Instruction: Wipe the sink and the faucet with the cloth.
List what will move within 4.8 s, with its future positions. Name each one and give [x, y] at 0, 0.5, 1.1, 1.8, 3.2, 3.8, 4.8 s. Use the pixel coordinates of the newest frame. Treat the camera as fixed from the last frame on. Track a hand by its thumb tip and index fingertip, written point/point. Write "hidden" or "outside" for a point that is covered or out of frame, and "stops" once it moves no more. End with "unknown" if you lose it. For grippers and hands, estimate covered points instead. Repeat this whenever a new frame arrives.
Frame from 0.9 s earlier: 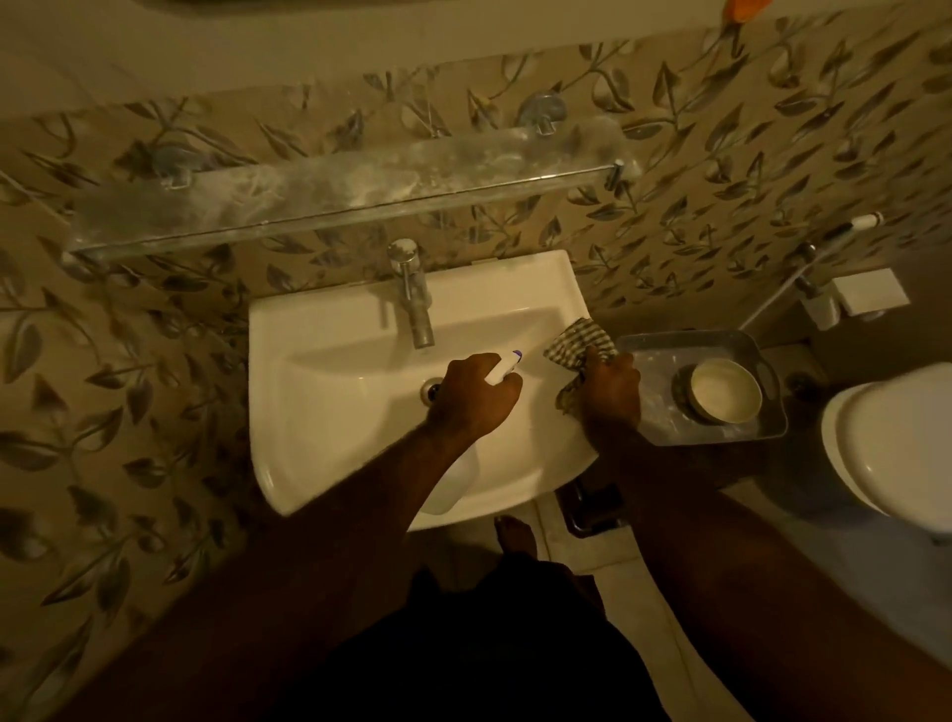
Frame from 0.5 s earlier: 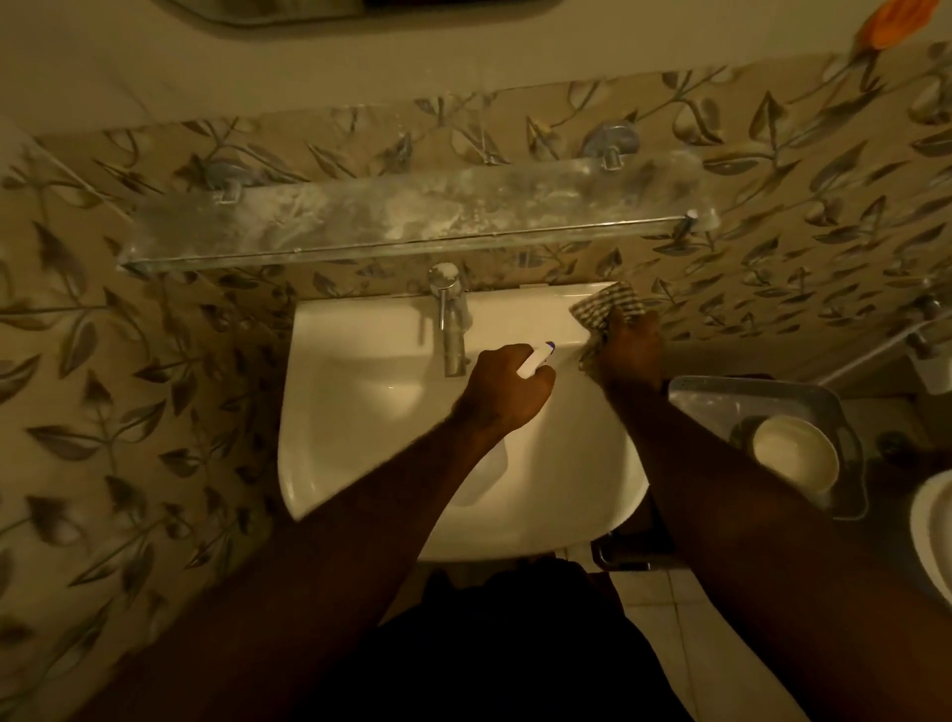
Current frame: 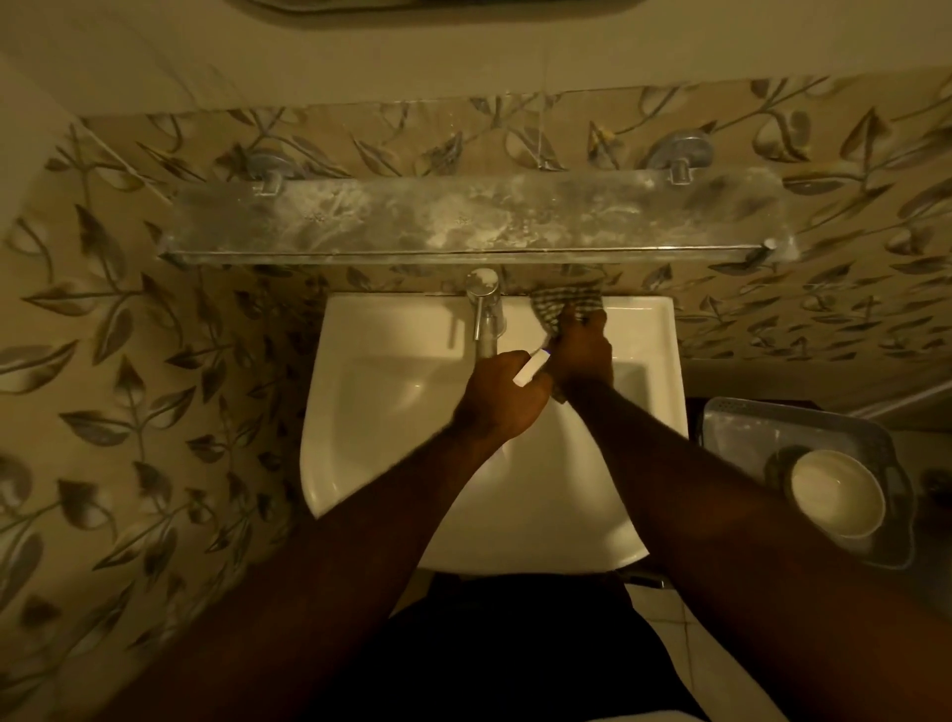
white spray bottle with blue nozzle: [498, 424] [458, 442] [424, 457] [395, 454] [378, 459] [354, 471] [567, 486]
checkered cloth: [567, 313] [523, 326] [456, 289] [468, 285] [500, 356] [492, 385] [787, 348]
left hand: [538, 371]/[534, 383] [496, 379]/[499, 388] [462, 386]/[457, 405] [426, 371]/[429, 378] [421, 373]/[426, 375] [420, 371]/[428, 362] [679, 288]/[691, 291]
right hand: [555, 347]/[568, 312] [504, 351]/[510, 329] [474, 296]/[461, 271] [479, 248]/[467, 282] [526, 349]/[505, 331] [496, 375]/[496, 351] [802, 322]/[793, 261]

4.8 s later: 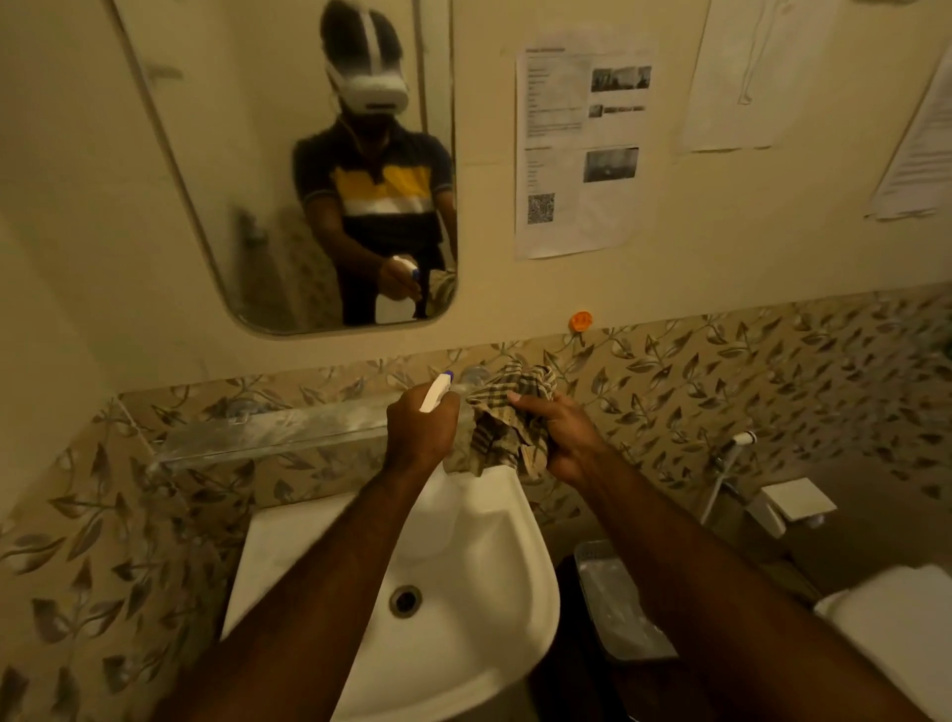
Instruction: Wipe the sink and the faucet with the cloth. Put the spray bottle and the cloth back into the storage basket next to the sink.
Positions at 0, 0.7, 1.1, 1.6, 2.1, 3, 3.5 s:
white spray bottle with blue nozzle: [427, 473] [587, 482] [634, 503] [656, 522] [621, 549] [617, 577] [619, 577]
checkered cloth: [512, 421] [664, 469] [713, 522] [716, 564] [645, 558] [631, 579] [643, 589]
left hand: [453, 395]/[456, 394] [604, 424]/[604, 434] [649, 458]/[648, 467] [664, 488]/[657, 502] [627, 523]/[614, 521] [631, 576]/[606, 549] [623, 547]/[592, 521]
right hand: [505, 405]/[503, 391] [656, 463]/[660, 446] [705, 516]/[711, 502] [713, 569]/[712, 555] [640, 563]/[642, 566] [620, 610]/[630, 597] [634, 609]/[649, 580]

